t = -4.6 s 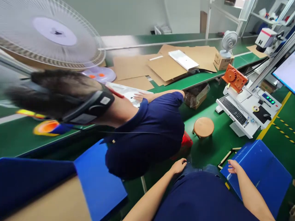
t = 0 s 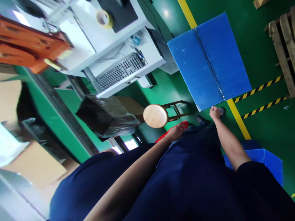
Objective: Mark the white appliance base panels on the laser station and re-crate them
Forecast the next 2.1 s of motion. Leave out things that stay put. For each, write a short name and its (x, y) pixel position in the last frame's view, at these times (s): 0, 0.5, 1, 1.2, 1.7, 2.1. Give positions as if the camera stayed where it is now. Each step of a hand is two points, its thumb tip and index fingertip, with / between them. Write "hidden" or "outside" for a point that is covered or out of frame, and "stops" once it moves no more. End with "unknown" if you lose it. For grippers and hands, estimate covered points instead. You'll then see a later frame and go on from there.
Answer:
cream utility knife: (213, 109) (221, 110) (186, 50) outside outside outside
left hand: (185, 129)/(186, 126) (196, 118)/(198, 116) (192, 75)/(196, 71) (176, 34)/(179, 35) (181, 4)/(184, 13) (180, 5)/(181, 11)
right hand: (213, 107)/(211, 108) (222, 102)/(221, 104) (199, 64)/(202, 71) (201, 40)/(204, 44) (197, 5)/(195, 8) (197, 1)/(196, 9)

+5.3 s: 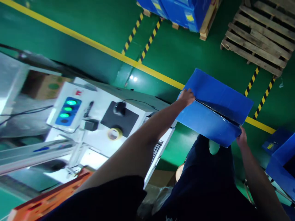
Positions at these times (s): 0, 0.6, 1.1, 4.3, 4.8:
cream utility knife: hidden (147, 88) (193, 164) outside outside
blue plastic crate with taped flaps: (214, 109) (206, 126) (194, 151) outside outside
left hand: (194, 100)/(192, 101) (136, 95)/(139, 92) (192, 171)/(191, 171) outside outside

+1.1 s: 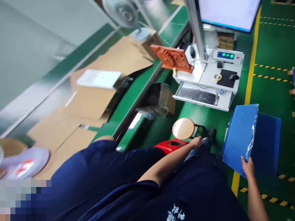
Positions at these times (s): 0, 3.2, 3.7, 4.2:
cream utility knife: (204, 139) (116, 92) (131, 73) (131, 73)
blue plastic crate with taped flaps: (249, 142) (129, 89) stops
left hand: (204, 141)/(202, 140) (108, 93)/(111, 93) (125, 79)/(118, 77) (135, 92)/(131, 88)

